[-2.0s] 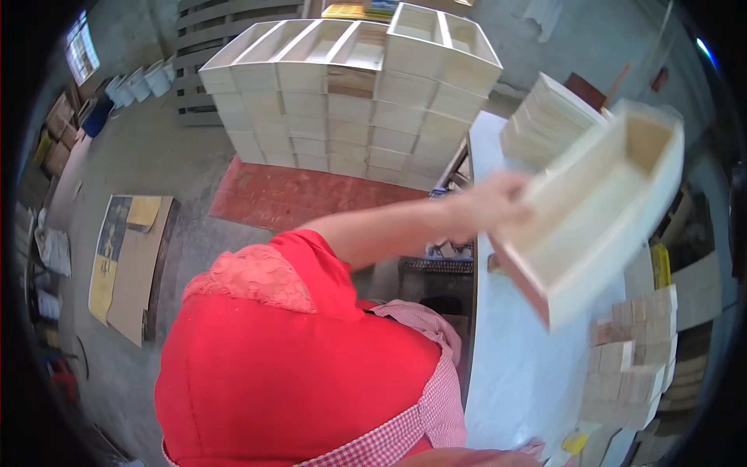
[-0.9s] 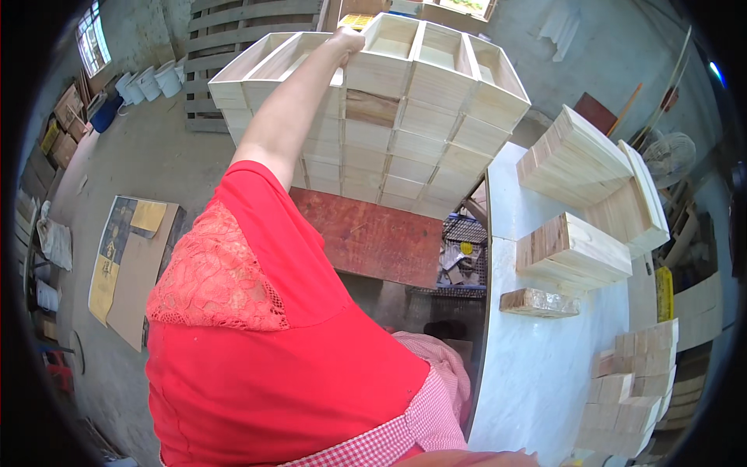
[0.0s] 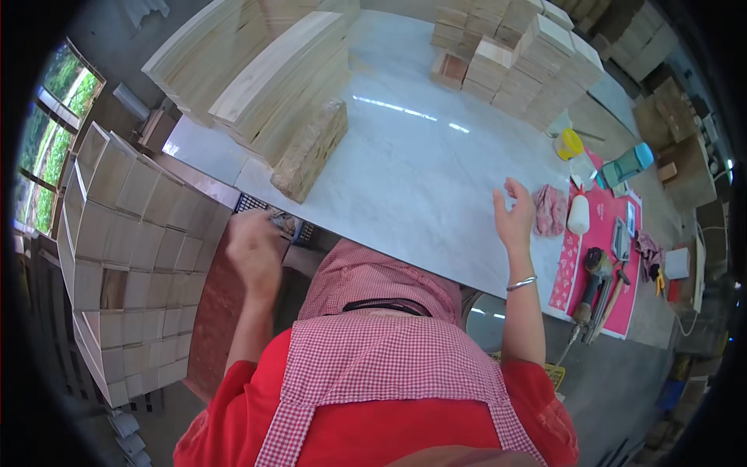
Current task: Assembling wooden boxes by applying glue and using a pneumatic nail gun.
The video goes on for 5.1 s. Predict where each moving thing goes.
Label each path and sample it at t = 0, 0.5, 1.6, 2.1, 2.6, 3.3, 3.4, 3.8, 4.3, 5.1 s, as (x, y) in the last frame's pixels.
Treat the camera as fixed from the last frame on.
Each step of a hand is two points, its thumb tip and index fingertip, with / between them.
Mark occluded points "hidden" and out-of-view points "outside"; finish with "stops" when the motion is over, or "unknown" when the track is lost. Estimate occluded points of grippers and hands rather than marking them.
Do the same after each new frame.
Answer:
stack of small wooden panels: (490, 61) (490, 61) (487, 50) (476, 49) (474, 55) (469, 128) (466, 151) (452, 188) (449, 191) hidden
crumpled pink rag: (550, 210) (550, 210) (550, 210) (550, 210) (550, 210) (550, 210) (550, 210) (550, 210) (546, 206) (547, 246)
left hand: (256, 221)/(267, 227) (420, 64)/(412, 75) (482, 41)/(472, 46) (474, 36)/(470, 49) (468, 40)/(467, 53) (456, 158)/(449, 109) (448, 190)/(441, 127) (447, 229)/(431, 150) (440, 227)/(426, 150) unknown
right hand: (497, 192)/(509, 178) (448, 115)/(462, 104) (481, 96)/(503, 89) (466, 88)/(482, 82) (477, 94)/(494, 92) (469, 140)/(480, 116) (457, 179)/(487, 136) (443, 215)/(479, 172) (537, 205)/(550, 196) (478, 237)/(480, 212)

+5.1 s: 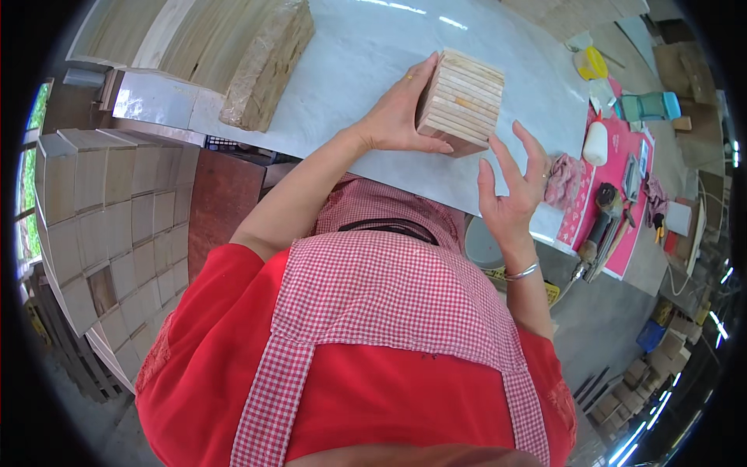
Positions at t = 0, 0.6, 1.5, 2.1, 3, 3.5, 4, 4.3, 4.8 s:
white glue bottle with red nozzle: (595, 141) (595, 141) (595, 141) (595, 141) (595, 141) (597, 139) (643, 140) (559, 84) (544, 76)
right hand: (487, 164)/(492, 136) (477, 168)/(486, 146) (458, 146)/(482, 117) (455, 122)/(482, 95) (491, 131)/(493, 92) (576, 128)/(605, 133) (636, 148)/(641, 150) (565, 88)/(583, 77) (545, 79)/(571, 60)

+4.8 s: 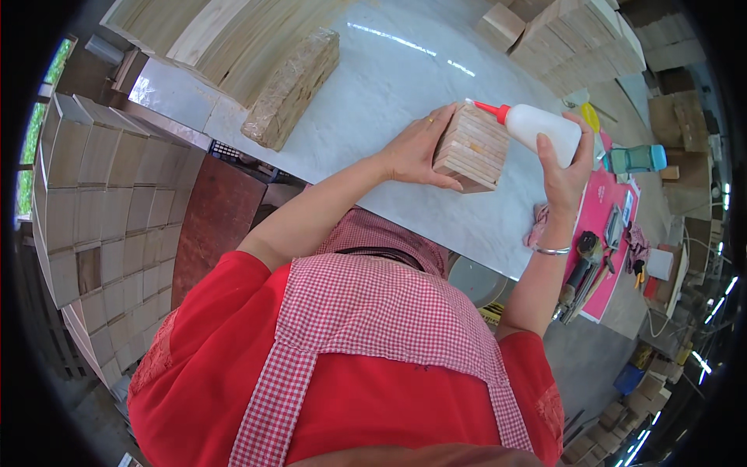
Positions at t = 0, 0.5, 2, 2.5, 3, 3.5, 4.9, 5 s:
white glue bottle with red nozzle: (539, 131) (568, 155) (568, 163) (538, 143) (548, 155) (566, 173) (564, 166) (569, 173)
right hand: (539, 134)/(566, 117) (569, 159)/(593, 145) (570, 165)/(593, 151) (539, 146)/(561, 129) (552, 159)/(575, 146) (569, 172)/(589, 161) (566, 169)/(587, 151) (569, 173)/(591, 157)

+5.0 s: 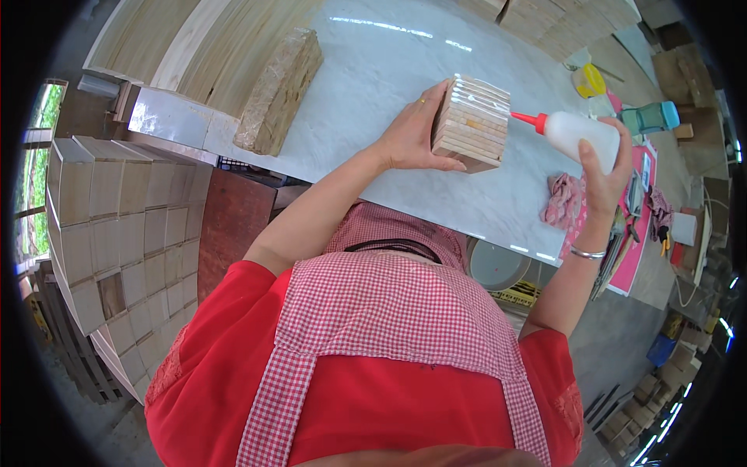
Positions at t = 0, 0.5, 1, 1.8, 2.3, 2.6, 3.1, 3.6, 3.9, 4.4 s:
white glue bottle with red nozzle: (578, 139) (532, 119) (576, 147) (575, 152) (545, 137) (575, 158) (540, 141) (558, 158) (536, 146) (564, 165)
right hand: (578, 139)/(599, 119) (539, 123)/(559, 98) (579, 147)/(600, 127) (578, 153)/(599, 133) (549, 140)/(570, 115) (577, 158)/(599, 137) (543, 145)/(566, 117) (564, 160)/(588, 137) (541, 150)/(564, 122) (567, 167)/(591, 144)

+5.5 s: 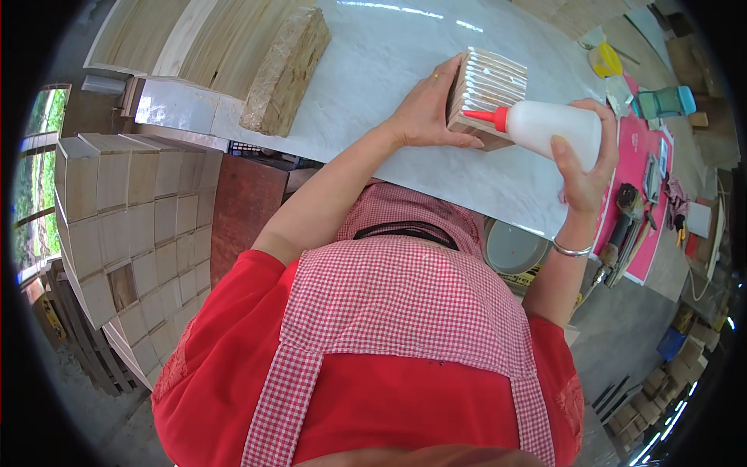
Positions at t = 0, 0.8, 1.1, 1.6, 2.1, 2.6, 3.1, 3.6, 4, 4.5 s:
stack of small wooden panels: (488, 96) (488, 96) (485, 98) (492, 99) (490, 98) (593, 90) (605, 74) stops
white glue bottle with red nozzle: (550, 130) (549, 141) (560, 148) (612, 181) (618, 142) (619, 146) (619, 146) (614, 137) (610, 128) (620, 135)
left hand: (479, 148)/(465, 53) (479, 147)/(465, 51) (476, 148)/(462, 53) (475, 143)/(462, 51) (462, 144)/(449, 61) (561, 120)/(553, 54) (576, 102)/(575, 59) (543, 112)/(548, 68) (537, 114)/(544, 75) (532, 114)/(540, 80)
right hand: (556, 137)/(580, 107) (557, 147)/(582, 117) (566, 152)/(590, 124) (614, 189)/(633, 180) (611, 147)/(623, 158) (555, 132)/(587, 98) (575, 118)/(598, 105) (606, 139)/(625, 147) (606, 123)/(614, 128) (615, 116)/(615, 117)

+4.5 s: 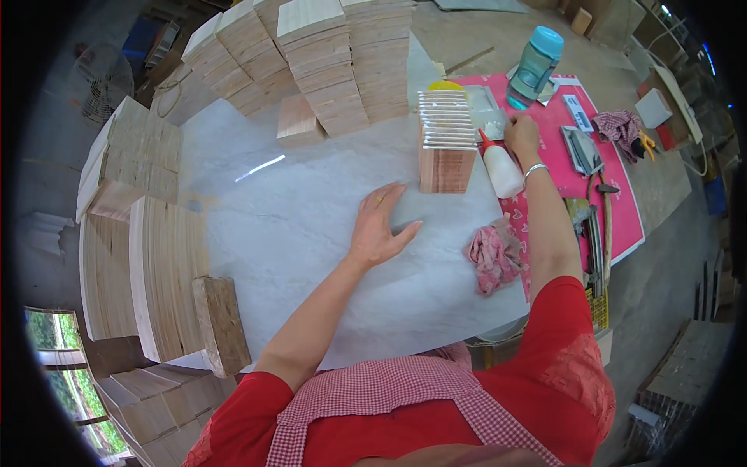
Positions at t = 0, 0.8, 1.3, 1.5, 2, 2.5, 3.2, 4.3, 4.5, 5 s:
single small wooden panel: hidden hidden hidden (450, 163) (364, 230) (385, 252) (438, 250) (446, 257) stops
long wooden plank: (141, 278) (141, 278) (141, 278) (141, 278) (141, 278) (141, 278) (141, 278) (260, 314) (258, 320) (253, 316)
left hand: (415, 225)/(401, 188) (403, 226)/(393, 190) (427, 194)/(404, 156) (446, 189)/(416, 155) (327, 211)/(394, 197) (356, 268)/(389, 229) (178, 244)/(146, 230) (280, 324)/(267, 302) (282, 328)/(269, 308) (283, 320)/(278, 309)
right hand: (508, 124)/(509, 124) (485, 148)/(505, 136) (467, 174)/(488, 150) (454, 181)/(476, 157) (465, 248)/(470, 222) (391, 287)/(395, 246) (441, 269)/(440, 260) (440, 271)/(444, 263) (441, 272)/(445, 265) (444, 269)/(447, 259)

